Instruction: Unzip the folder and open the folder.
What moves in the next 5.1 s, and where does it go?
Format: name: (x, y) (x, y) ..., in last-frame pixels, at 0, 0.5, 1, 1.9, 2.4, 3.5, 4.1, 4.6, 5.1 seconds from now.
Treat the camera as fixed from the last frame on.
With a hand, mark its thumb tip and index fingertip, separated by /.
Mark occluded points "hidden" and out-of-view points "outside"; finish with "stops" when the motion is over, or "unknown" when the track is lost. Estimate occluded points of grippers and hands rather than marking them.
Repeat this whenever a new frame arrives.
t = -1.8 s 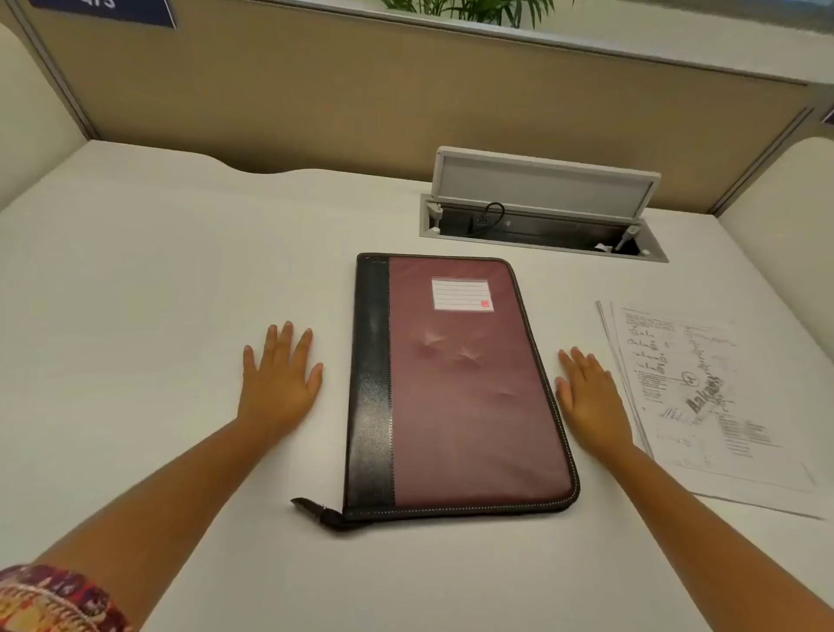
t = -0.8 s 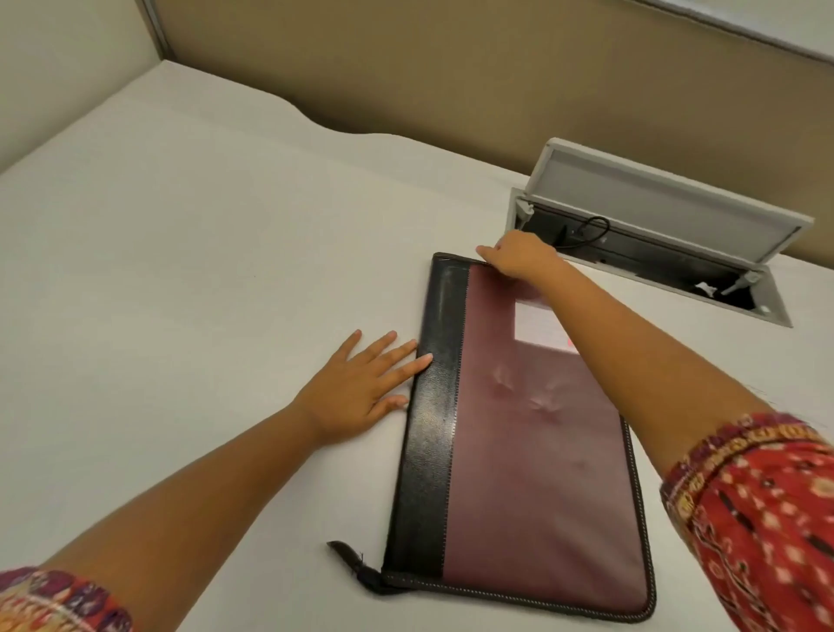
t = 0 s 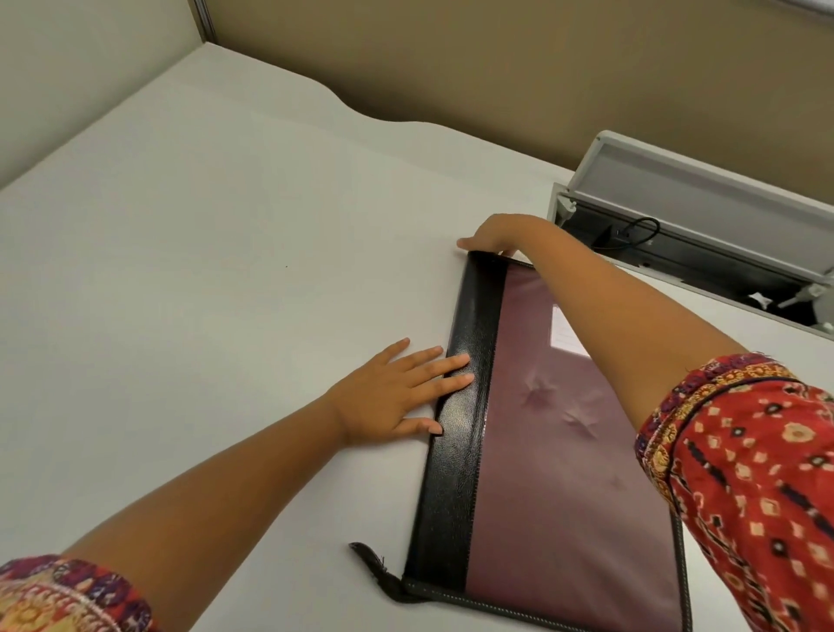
maroon and black zip folder with clear sleeves: (554, 446) (554, 441) (554, 439) (552, 430) (552, 428) (541, 435) stops
left hand: (442, 422)/(466, 370) (442, 422)/(467, 370) (443, 421)/(466, 371) (443, 412)/(460, 368) (442, 412)/(462, 367) (443, 404)/(463, 363) (443, 404)/(465, 366) (439, 387)/(456, 365) (447, 393)/(456, 364)
right hand: (454, 244)/(481, 251) (472, 257)/(477, 270) (462, 244)/(495, 266) (527, 241)/(530, 282) (555, 267)/(578, 281) (655, 324)/(652, 322) (658, 332)/(652, 327) (662, 428)/(656, 419) (653, 585)/(657, 577)

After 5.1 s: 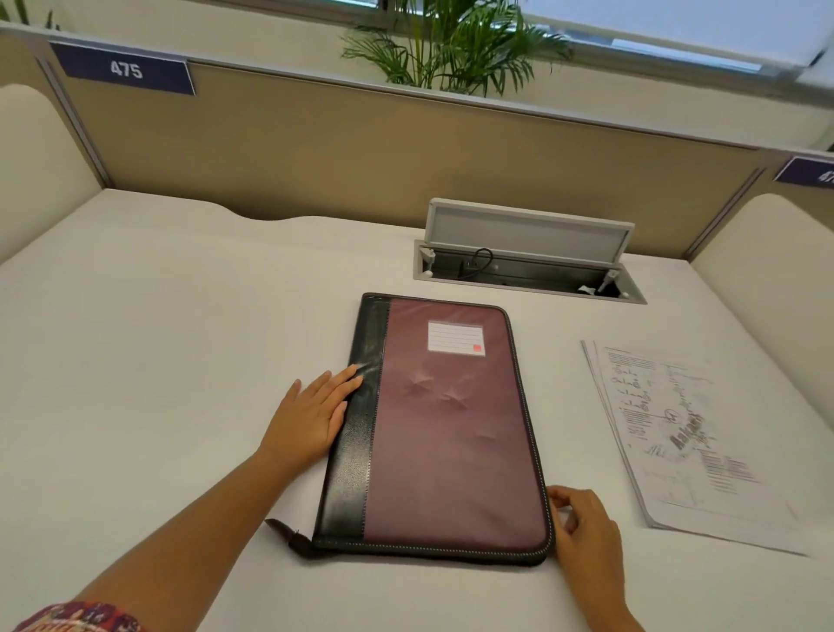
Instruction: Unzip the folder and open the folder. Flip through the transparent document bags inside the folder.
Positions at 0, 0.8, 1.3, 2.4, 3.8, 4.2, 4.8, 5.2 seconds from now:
maroon and black zip folder with clear sleeves: (434, 420) (435, 397) (434, 400) (435, 400) (409, 426) (333, 414) (337, 421) (375, 407)
left hand: (347, 396)/(357, 380) (371, 436)/(353, 363) (371, 437)/(355, 364) (373, 437)/(353, 364) (286, 375)/(309, 382) unknown
right hand: (544, 503)/(542, 493) (552, 430)/(543, 424) (546, 511)/(539, 500) (355, 570)/(343, 546) (407, 481)/(350, 440) (313, 547)/(296, 508) (342, 534)/(346, 467) (472, 458)/(531, 426)

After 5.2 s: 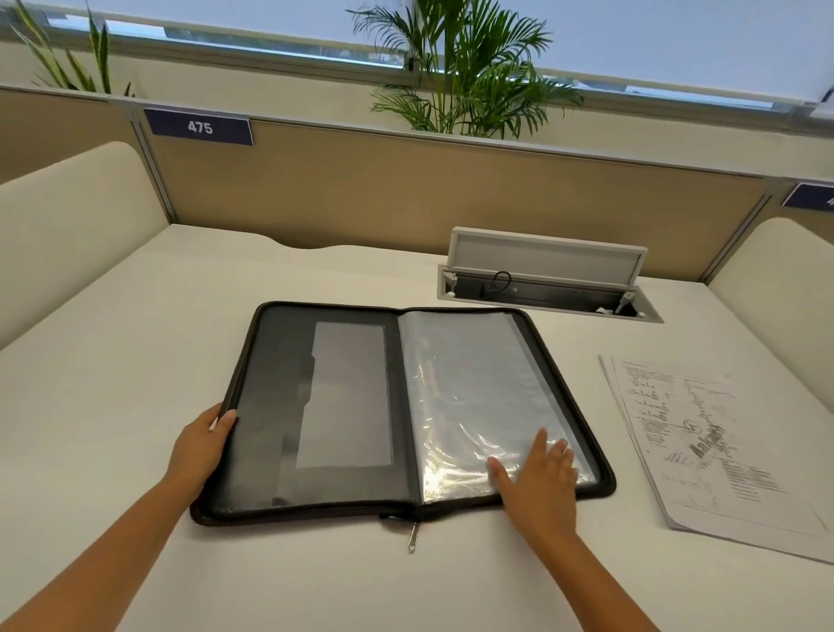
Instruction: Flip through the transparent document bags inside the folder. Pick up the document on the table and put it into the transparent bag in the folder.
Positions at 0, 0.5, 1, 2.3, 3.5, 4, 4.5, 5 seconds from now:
maroon and black zip folder with clear sleeves: (404, 407) (423, 402) (424, 408) (423, 405) (423, 408) (408, 420) (399, 424) (399, 424)
left hand: (232, 409)/(231, 404) (261, 392)/(254, 385) (257, 401)/(248, 394) (281, 406)/(250, 394) (255, 405)/(248, 396) (236, 413)/(227, 410) (333, 400)/(331, 382) (679, 454)/(650, 432)
right hand: (494, 455)/(549, 428) (514, 456)/(548, 431) (449, 433)/(446, 386) (445, 430)/(461, 384) (367, 460)/(353, 413) (505, 462)/(484, 456) (706, 490)/(714, 470) (783, 497)/(814, 485)

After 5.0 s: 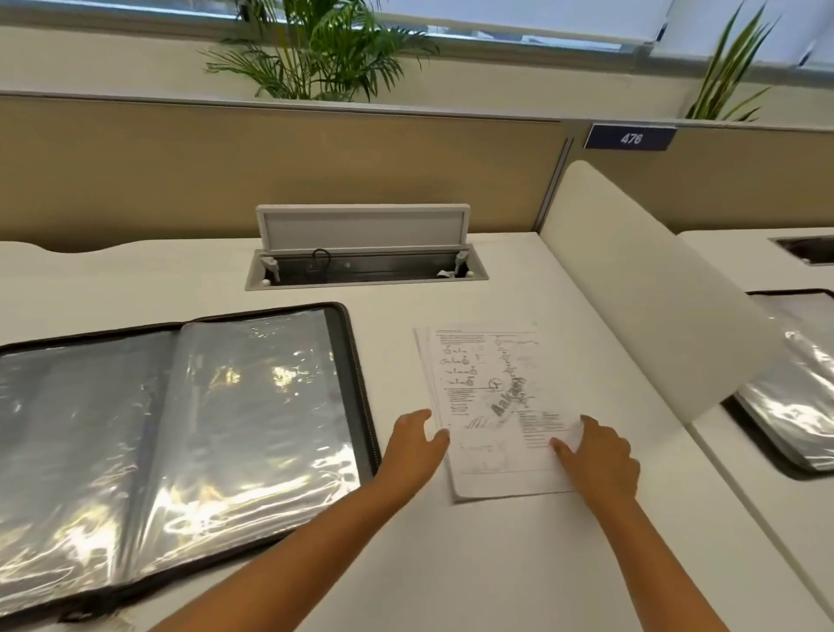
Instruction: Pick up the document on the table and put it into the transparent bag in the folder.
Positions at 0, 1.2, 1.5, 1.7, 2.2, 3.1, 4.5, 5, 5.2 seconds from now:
stack of printed paper sheets: (503, 407) (497, 322) (500, 345) (514, 316) (506, 340) (494, 348) (513, 291) (450, 245) (425, 235)
left hand: (445, 423)/(431, 403) (436, 354)/(430, 339) (444, 326)/(429, 307) (435, 321)/(442, 316) (439, 357)/(446, 348) (369, 413)/(361, 389) (330, 383)/(333, 357) (323, 347)/(329, 332) (328, 342)/(328, 337)
right hand: (557, 438)/(587, 419) (565, 356)/(556, 353) (574, 339)/(574, 316) (586, 324)/(586, 311) (567, 358)/(566, 336) (555, 415)/(545, 401) (532, 379)/(525, 360) (474, 322)/(468, 307) (452, 307)/(445, 293)

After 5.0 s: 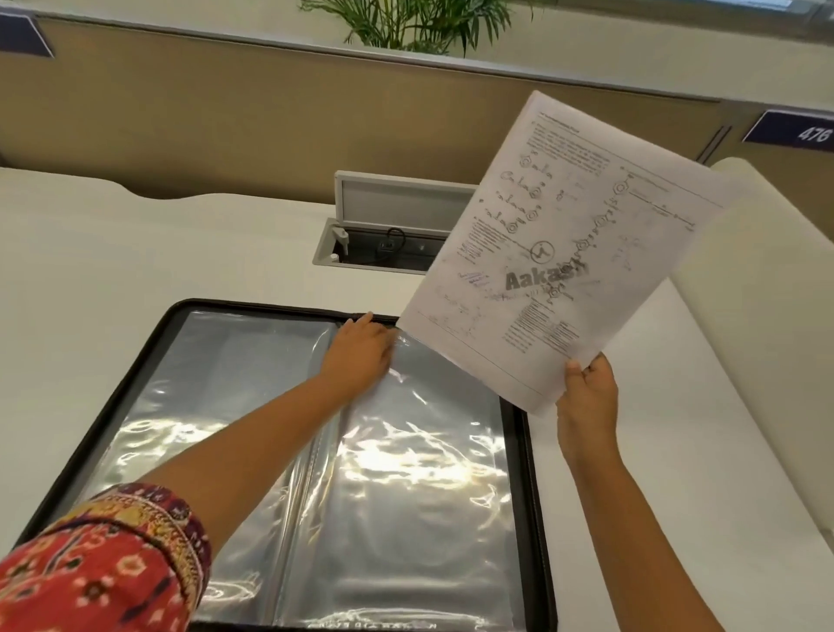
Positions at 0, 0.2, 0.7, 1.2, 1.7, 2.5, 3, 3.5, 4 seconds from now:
stack of printed paper sheets: (558, 257) (527, 238) (485, 190) (430, 204) (439, 237) (439, 266) (433, 270) (416, 289) (427, 307)
left hand: (387, 347)/(394, 329) (392, 342)/(392, 334) (400, 325)/(399, 327) (415, 325)/(406, 326) (414, 319)/(413, 317) (363, 329)/(369, 334) (356, 314)/(362, 322) (351, 301)/(343, 293) (368, 319)/(355, 296)
right hand: (571, 357)/(567, 337) (546, 332)/(540, 314) (496, 272)/(494, 257) (453, 270)/(449, 259) (473, 298)/(466, 287) (476, 318)/(466, 305) (471, 308)/(460, 303) (467, 334)/(456, 321) (481, 298)/(479, 281)

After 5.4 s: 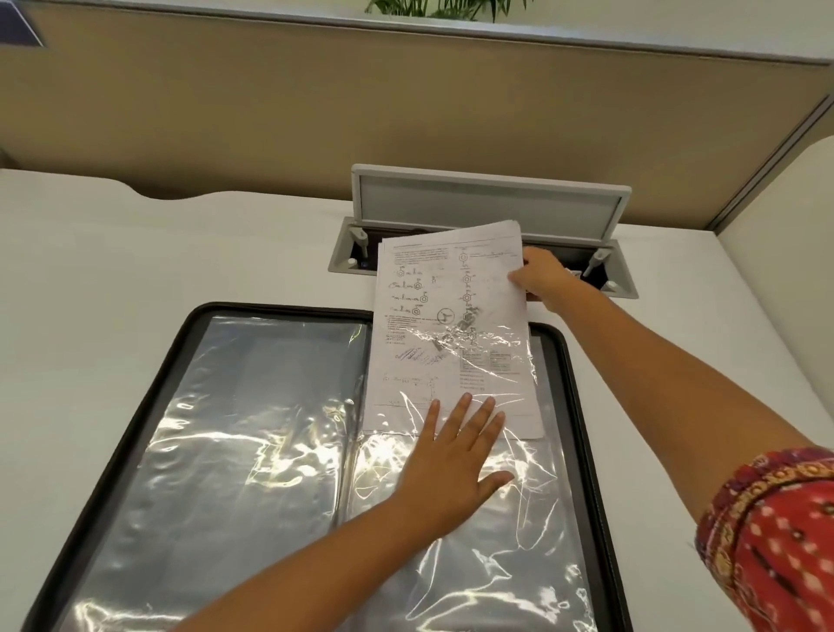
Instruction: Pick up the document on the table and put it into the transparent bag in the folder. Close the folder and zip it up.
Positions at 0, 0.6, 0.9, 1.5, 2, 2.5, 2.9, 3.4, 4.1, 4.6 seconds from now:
stack of printed paper sheets: (451, 328) (455, 371) (452, 373) (453, 407) (451, 415) (450, 482) (446, 496) stops
left hand: (508, 465)/(492, 416) (508, 464)/(489, 421) (506, 465)/(489, 420) (507, 466)/(489, 423) (507, 462)/(487, 423) (506, 465)/(487, 427) (498, 459)/(486, 384) (356, 541)/(342, 495) (170, 512)/(132, 487) (107, 472)/(77, 488)
right hand: (515, 278)/(502, 262) (518, 314)/(515, 291) (510, 280)/(506, 255) (509, 316)/(490, 300) (490, 295)/(468, 298) (470, 345)/(475, 346) (517, 317)/(492, 307) (538, 516)/(525, 488) (563, 541)/(570, 507) (555, 523)/(562, 495)

